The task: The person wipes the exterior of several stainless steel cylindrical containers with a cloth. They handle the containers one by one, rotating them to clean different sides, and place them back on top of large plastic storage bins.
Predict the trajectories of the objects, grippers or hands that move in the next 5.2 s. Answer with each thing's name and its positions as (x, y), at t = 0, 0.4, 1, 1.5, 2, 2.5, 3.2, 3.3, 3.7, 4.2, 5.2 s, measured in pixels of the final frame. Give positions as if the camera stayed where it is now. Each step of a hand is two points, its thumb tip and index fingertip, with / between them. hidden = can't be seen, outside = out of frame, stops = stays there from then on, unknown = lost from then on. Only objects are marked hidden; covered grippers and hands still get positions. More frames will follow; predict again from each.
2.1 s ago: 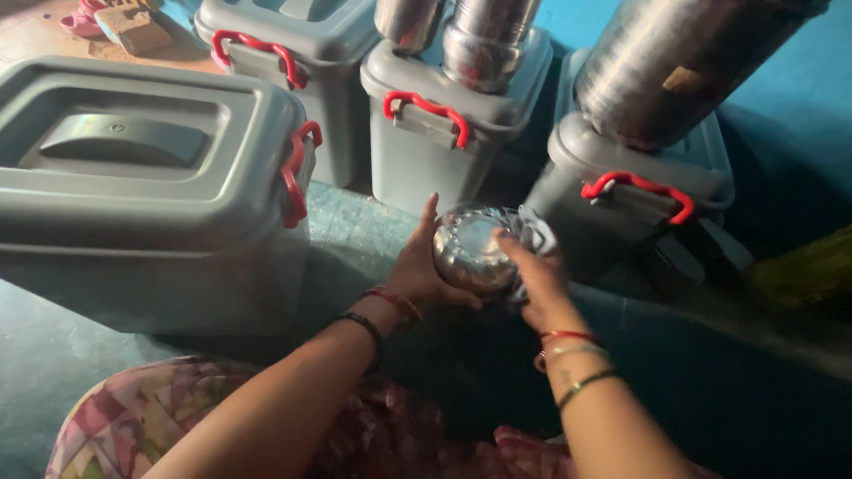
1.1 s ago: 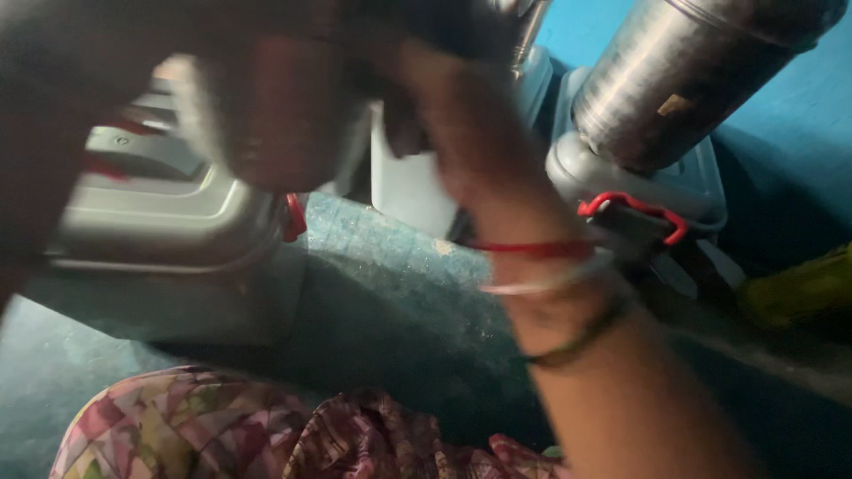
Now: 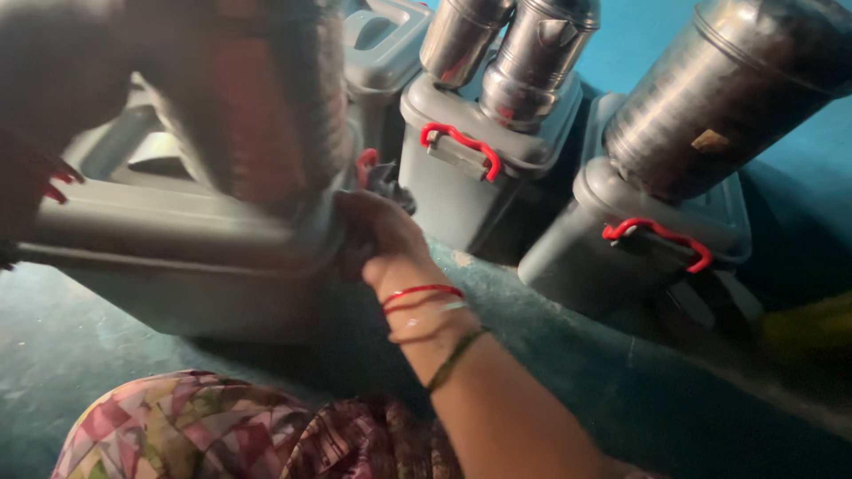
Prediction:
stainless steel canister with lid: (253, 87) (477, 127) (549, 146) (517, 128) (529, 127) (530, 124) (519, 122) (519, 122) (500, 109) (500, 111) (501, 103)
grey wiping cloth: (386, 190) (535, 251) (704, 275) (642, 114) (649, 141) (612, 168) (620, 161) (619, 158) (574, 165) (574, 167) (545, 169)
large grey plastic bin with red latches: (186, 233) (374, 266) (421, 281) stops
left hand: (454, 108)/outside (480, 109)/outside (524, 182)/(499, 4) (512, 128)/(489, 26) (497, 150)/(486, 75) (491, 144)/(490, 76) (485, 128)/(485, 77) (484, 131)/(485, 76) (463, 112)/(471, 81) (464, 110)/(470, 87) (461, 103)/(474, 82)
right hand: (349, 194)/(354, 201) (518, 241)/(515, 241) (725, 220)/(709, 221) (608, 116)/(687, 54) (613, 129)/(639, 96) (611, 163)/(603, 143) (590, 154)/(592, 128) (595, 156)/(593, 132) (577, 164)/(603, 124) (560, 180)/(605, 125) (532, 197)/(584, 139)

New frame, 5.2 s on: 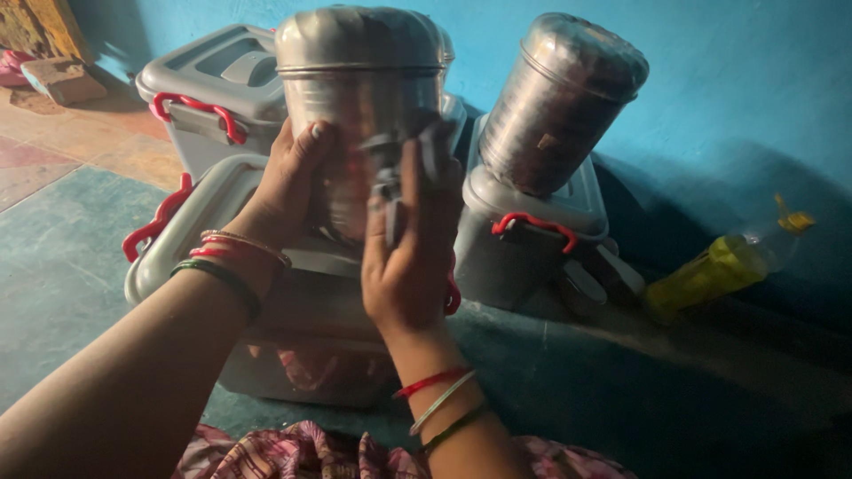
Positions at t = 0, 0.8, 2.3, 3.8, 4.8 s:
stainless steel canister with lid: (362, 122) (367, 127) (385, 142) (373, 142) (373, 139)
grey wiping cloth: (393, 176) (436, 191) (523, 159) (365, 25) (359, 23)
left hand: (318, 125)/(339, 106) (324, 132)/(336, 107) (417, 128)/(359, 33) (403, 133)/(330, 6) (399, 134)/(321, 1)
right hand: (386, 202)/(420, 146) (426, 194)/(438, 168) (578, 129)/(553, 118) (358, 32)/(361, 21) (344, 24)/(345, 14)

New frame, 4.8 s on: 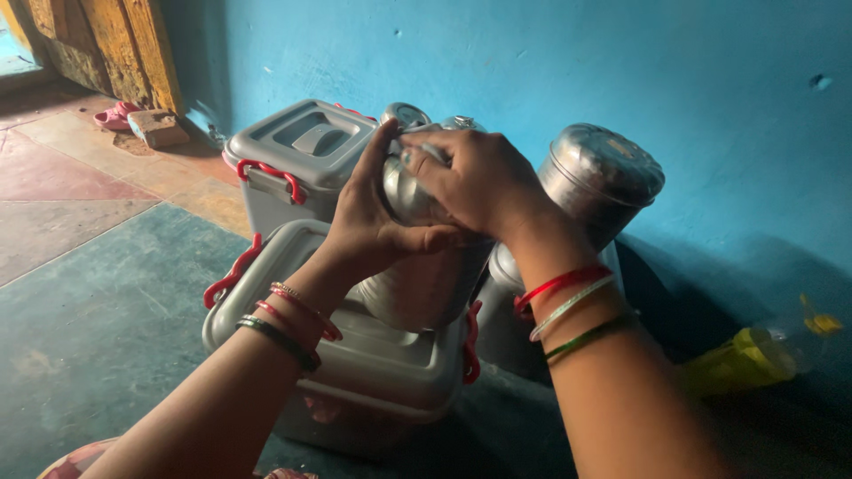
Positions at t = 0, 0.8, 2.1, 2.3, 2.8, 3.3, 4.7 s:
grey wiping cloth: (423, 149) (406, 146) (422, 143) (426, 142) (438, 145) (441, 140) (358, 224)
left hand: (448, 244)/(393, 124) (442, 246)/(389, 119) (441, 244)/(398, 123) (443, 245)/(399, 125) (439, 245)/(402, 125) (437, 243)/(399, 125) (364, 233)/(364, 204)
right hand: (412, 154)/(412, 138) (418, 142)/(417, 140) (419, 149)/(415, 137) (422, 149)/(420, 141) (426, 151)/(427, 143) (429, 142)/(429, 142) (406, 162)/(406, 140)

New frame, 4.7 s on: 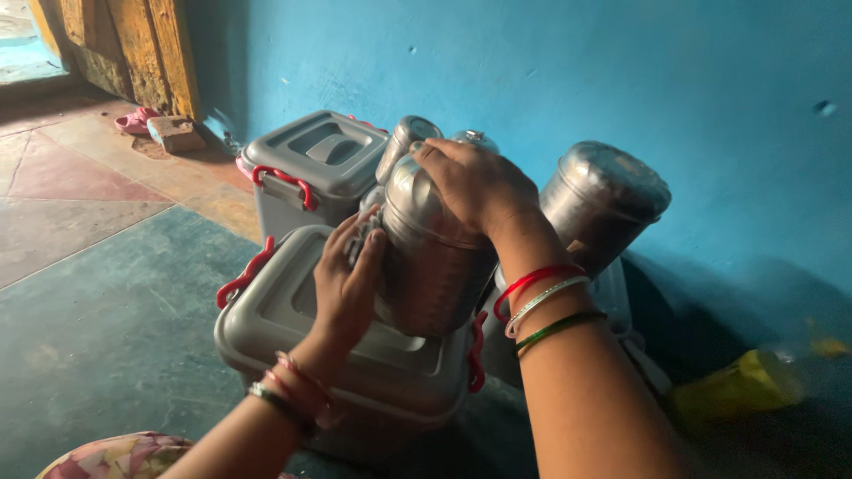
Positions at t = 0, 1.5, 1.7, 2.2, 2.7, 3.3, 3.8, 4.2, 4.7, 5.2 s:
grey wiping cloth: (369, 226) (366, 244) (368, 243) (361, 248) (362, 246) (354, 248) (356, 245) (356, 245) (354, 231) (354, 234)
left hand: (375, 235)/(375, 208) (367, 250)/(369, 222) (369, 250)/(369, 219) (364, 246)/(364, 223) (366, 244)/(367, 220) (363, 256)/(364, 225) (363, 254)/(366, 226) (361, 252)/(358, 222) (359, 232)/(367, 216) (364, 231)/(370, 210)
right hand: (417, 168)/(417, 148) (417, 166)/(444, 153) stops

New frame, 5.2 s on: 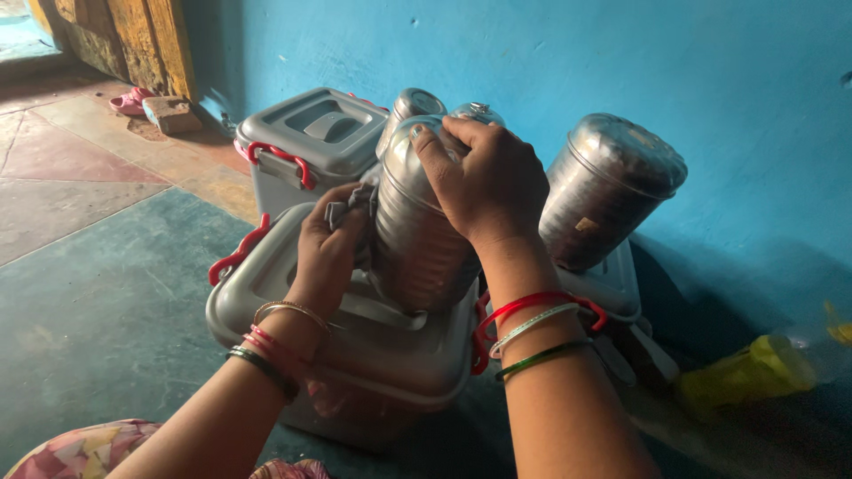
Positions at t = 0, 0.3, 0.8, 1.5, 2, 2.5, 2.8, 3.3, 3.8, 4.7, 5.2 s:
left hand: (362, 208)/(368, 186) (363, 225)/(368, 182) (366, 215)/(360, 177) (365, 213)/(362, 187) (362, 218)/(359, 192) (360, 220)/(357, 196) (363, 215)/(361, 189) (357, 227)/(361, 193) (358, 221)/(359, 191) (358, 209)/(356, 183) (346, 208)/(350, 195)

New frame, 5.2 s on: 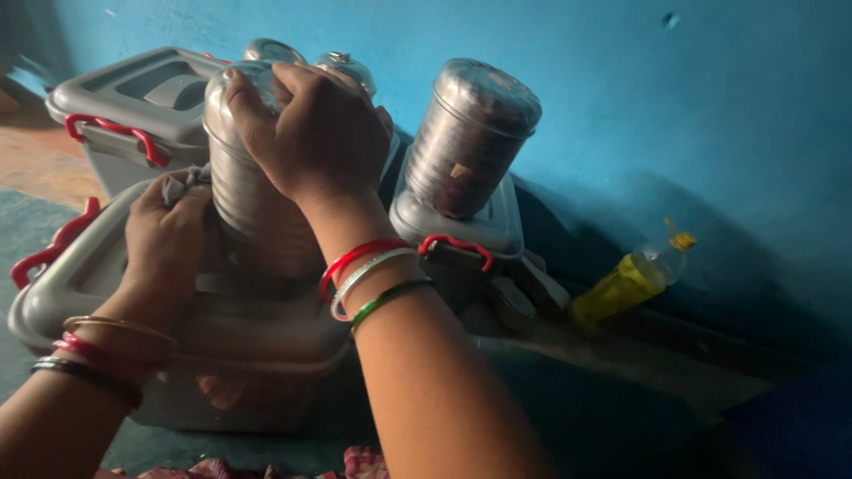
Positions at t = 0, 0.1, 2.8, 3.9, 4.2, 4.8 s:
left hand: (199, 186)/(204, 172) (197, 184)/(201, 169) (189, 178)/(186, 158) (198, 170)/(196, 159) (188, 174)/(190, 156) (175, 173)/(193, 148)

